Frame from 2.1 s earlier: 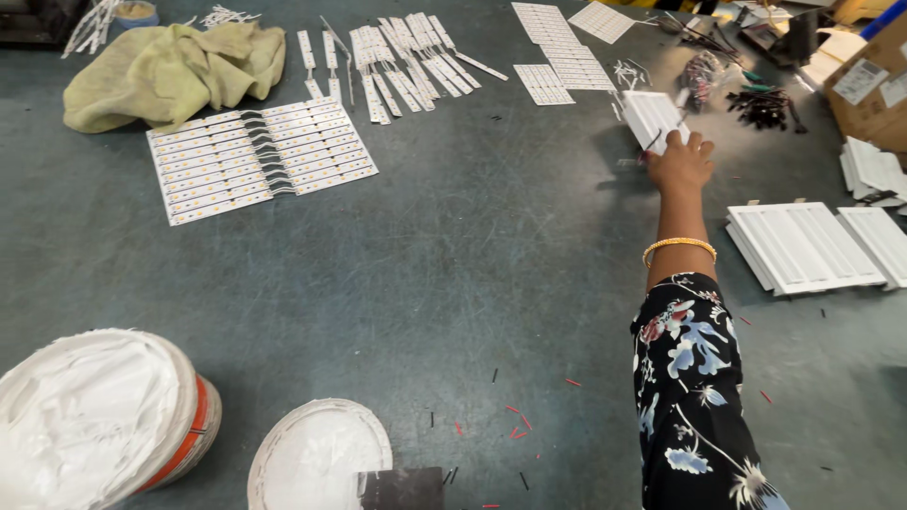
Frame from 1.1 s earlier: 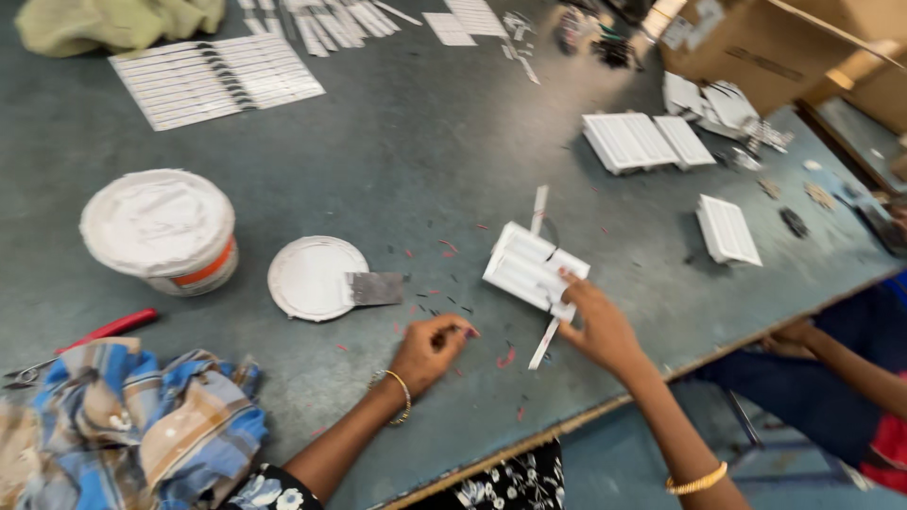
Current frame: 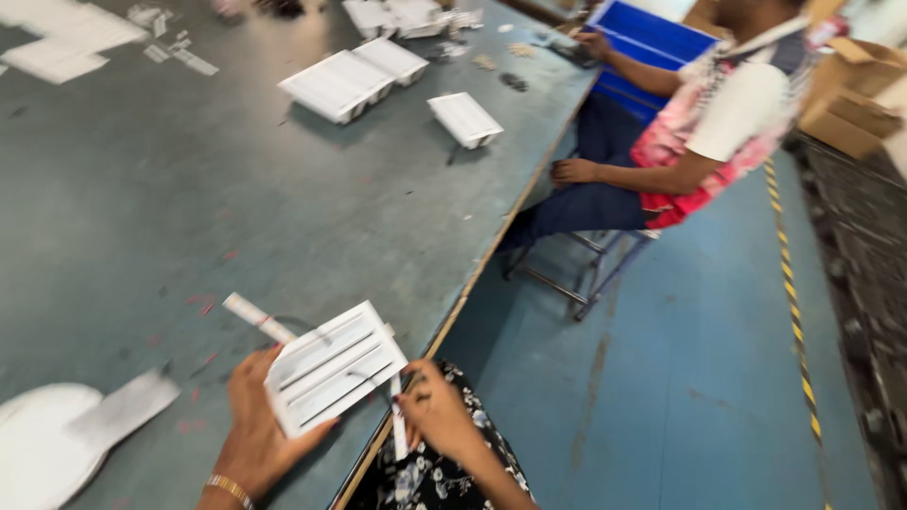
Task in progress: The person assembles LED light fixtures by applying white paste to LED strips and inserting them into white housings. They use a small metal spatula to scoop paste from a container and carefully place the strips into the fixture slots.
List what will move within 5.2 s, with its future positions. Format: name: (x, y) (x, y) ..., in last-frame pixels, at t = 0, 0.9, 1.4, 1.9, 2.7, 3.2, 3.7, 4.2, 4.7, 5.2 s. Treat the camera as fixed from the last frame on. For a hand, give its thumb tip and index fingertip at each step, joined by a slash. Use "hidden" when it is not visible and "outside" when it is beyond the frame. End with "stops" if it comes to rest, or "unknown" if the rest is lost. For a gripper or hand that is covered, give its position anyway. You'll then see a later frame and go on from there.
white light fixture housing: (335, 368) (311, 392) (327, 416) (305, 413) (300, 427) (303, 426) (300, 426) (299, 424) (308, 425) (324, 432)
white wired LED strip: (398, 417) (379, 427) (400, 413) (365, 396) (401, 381) (404, 379) (365, 390) (311, 431) (363, 412) (369, 422)
left hand: (331, 423)/(280, 350) (306, 405)/(261, 332) (321, 489)/(271, 404) (311, 483)/(258, 394) (308, 493)/(260, 400) (304, 491)/(266, 401) (302, 472)/(260, 410) (300, 461)/(289, 447) (332, 479)/(284, 408) (344, 489)/(291, 410)
right hand: (401, 400)/(405, 375) (363, 408)/(357, 403) (377, 436)/(371, 426) (361, 409)/(352, 396) (397, 367)/(391, 371) (402, 359)/(404, 371) (343, 397)/(368, 387) (310, 454)/(277, 438) (368, 435)/(346, 396) (367, 440)/(358, 410)

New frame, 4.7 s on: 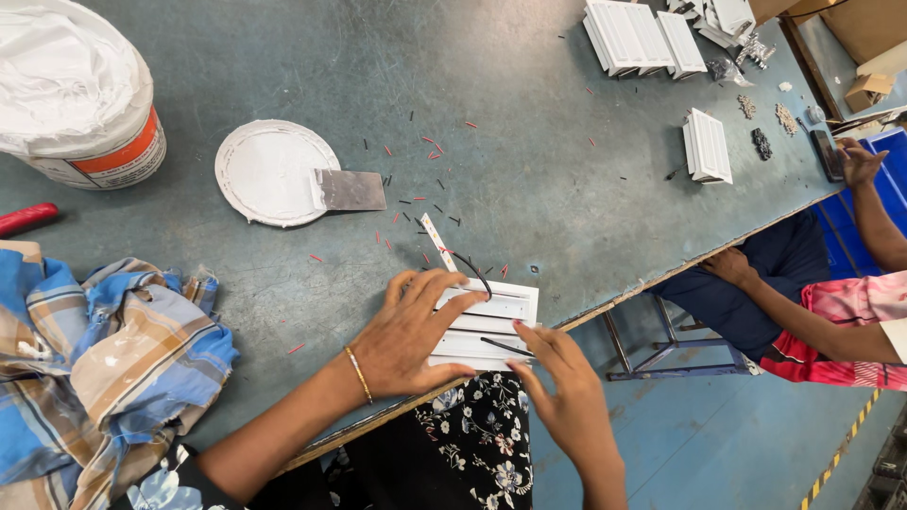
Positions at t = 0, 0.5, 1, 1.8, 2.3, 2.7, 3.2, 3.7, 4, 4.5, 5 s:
white wired LED strip: (522, 347) (515, 356) (504, 354) (508, 345) (511, 358) (504, 359) (513, 358) (494, 350) (487, 343) (486, 334) (492, 340)
left hand: (472, 377)/(475, 299) (460, 386)/(479, 304) (464, 386)/(466, 299) (464, 381)/(468, 292) (464, 382)/(471, 295) (464, 387)/(472, 345) (468, 345)/(473, 328) (470, 359)/(460, 333) (466, 351)/(456, 324) (463, 338)/(450, 330) (474, 345)/(479, 323)
right hand: (511, 365)/(517, 325) (503, 367)/(512, 341) (510, 372)/(514, 343) (517, 353)/(506, 319) (513, 367)/(523, 301) (508, 371)/(519, 310) (513, 368)/(542, 351) (510, 365)/(530, 366) (515, 370)/(523, 362) (524, 363)/(525, 348) (533, 354)/(525, 344)

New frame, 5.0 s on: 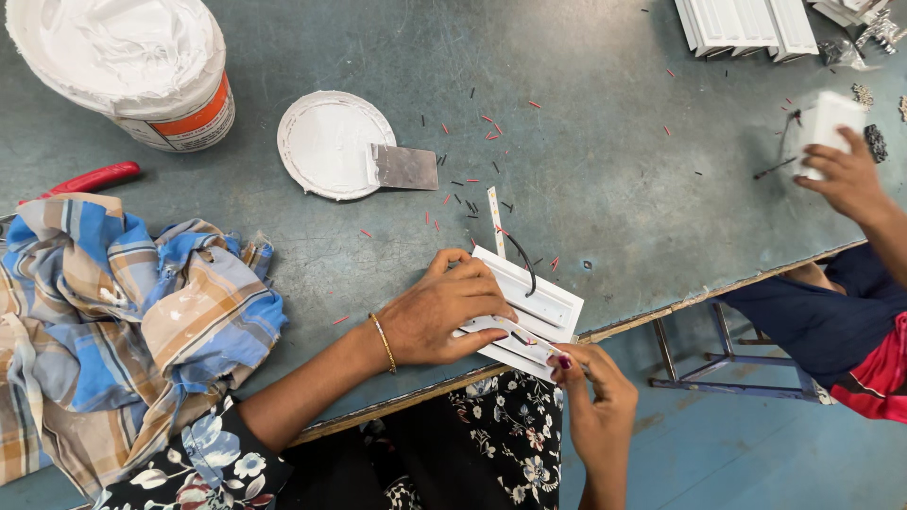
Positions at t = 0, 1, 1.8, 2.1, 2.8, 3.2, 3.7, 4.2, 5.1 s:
white light fixture housing: (522, 315) (521, 317) (522, 327) (519, 325) (523, 327) (514, 325) (508, 314) (511, 284) (489, 252)
white wired LED strip: (522, 337) (529, 340) (532, 340) (523, 342) (518, 352) (518, 358) (507, 339) (502, 302) hidden
small metal spatula: (404, 167) (404, 167) (404, 167) (404, 167) (404, 167) (404, 167) (405, 155) (338, 26) outside
left hand: (502, 341)/(509, 319) (503, 338)/(496, 326) (505, 342)/(497, 333) (504, 341)/(496, 335) (500, 359)/(494, 342) (488, 364)/(485, 339) (483, 345)/(480, 325) (482, 322)/(479, 311) (486, 250)/(489, 261)
right hand: (564, 357)/(557, 346) (536, 363)/(579, 324) (543, 372)/(603, 317) (552, 356)/(559, 338) (550, 370)/(555, 360) (558, 310)/(556, 296) (415, 178)/(412, 132) (357, 19)/(357, 4) outside

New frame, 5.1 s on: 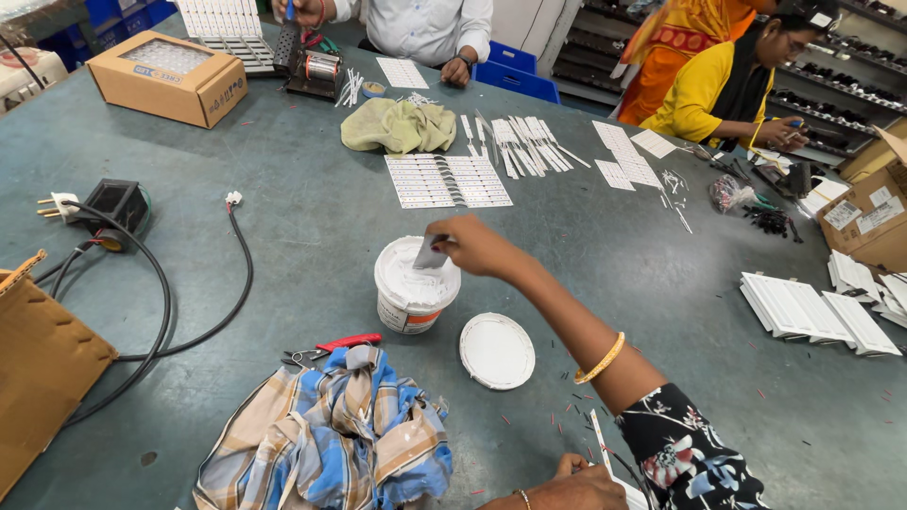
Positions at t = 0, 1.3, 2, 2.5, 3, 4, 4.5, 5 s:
white light fixture housing: (631, 497) hidden (632, 491) (631, 493) (630, 495) outside outside outside
small metal spatula: (432, 251) (450, 309) (490, 286) (463, 299) (495, 312) outside outside outside
left hand: (628, 494)/(631, 507) outside (634, 506)/outside outside outside outside outside outside
right hand: (439, 248)/(430, 240) (463, 346)/(444, 315) (515, 277)/(498, 277) (479, 339)/(461, 311) (519, 316)/(514, 302) outside outside outside

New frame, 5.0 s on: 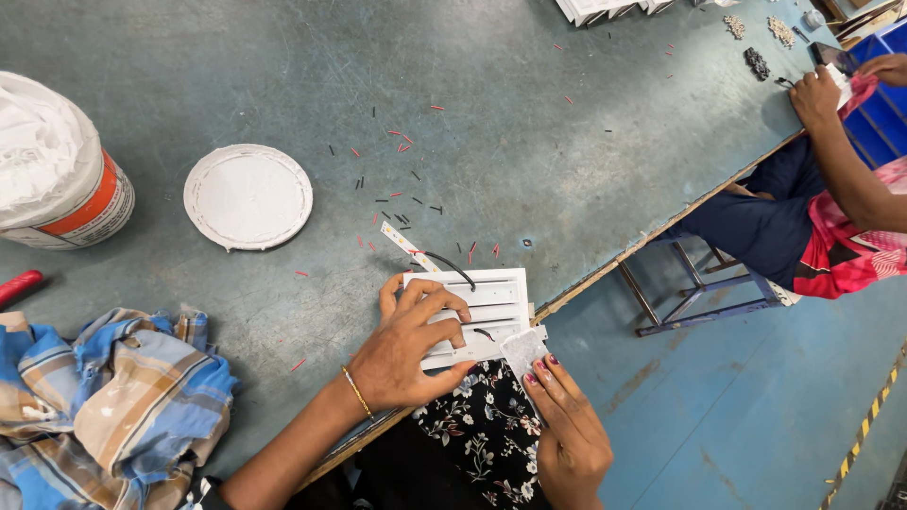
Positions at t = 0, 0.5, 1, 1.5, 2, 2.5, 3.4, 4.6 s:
white wired LED strip: (485, 348) (488, 343) (483, 342) (486, 343) (487, 344) (491, 342) (490, 341) (494, 328)
small metal spatula: (526, 354) (533, 352) (529, 334) (532, 342) (517, 347) (520, 354) (539, 331) (546, 356)
left hand: (467, 372)/(449, 355) (468, 368)/(453, 351) (471, 366)/(455, 349) (472, 367)/(456, 350) (475, 371)/(457, 353) (478, 369)/(457, 351) (477, 366)/(461, 347) (477, 348)/(463, 329)
right hand: (552, 402)/(531, 376) (560, 399)/(542, 369) (558, 382)/(538, 351) (564, 398)/(540, 361) (550, 394)/(531, 366) (556, 403)/(531, 371) (570, 375)/(552, 347) (551, 372)/(553, 353)

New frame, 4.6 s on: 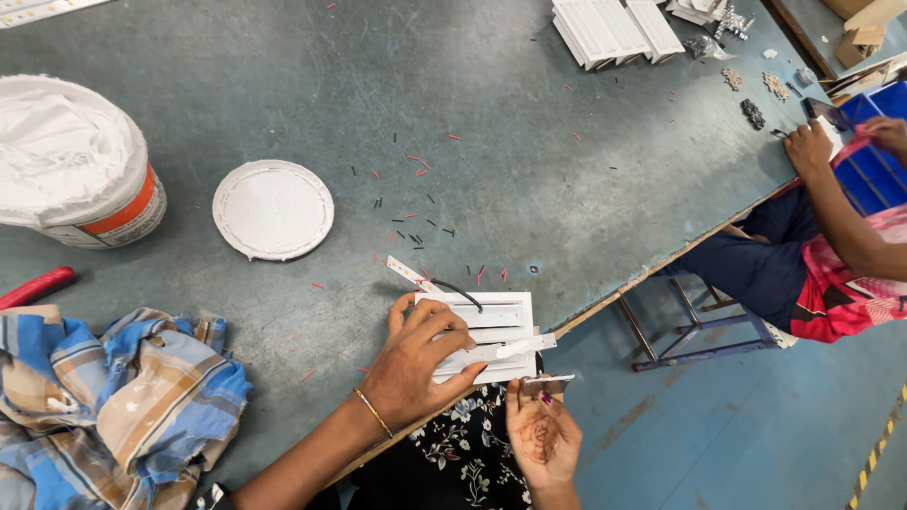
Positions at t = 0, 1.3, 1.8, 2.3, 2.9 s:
white light fixture housing: (476, 337) (465, 310) stops
white wired LED strip: (499, 351) (493, 323) (529, 338) (525, 346) (541, 344)
small metal spatula: (546, 384) (541, 329) (551, 346) (538, 372) (541, 372)
left hand: (481, 370)/(468, 351) (468, 339)/(481, 316) (504, 369)/(508, 346) (503, 374)/(509, 355) (508, 361)/(514, 355)
right hand: (551, 400)/(553, 381) (553, 339)/(554, 316) (569, 369)/(567, 351) (556, 407)/(553, 395) (556, 408)/(553, 393)

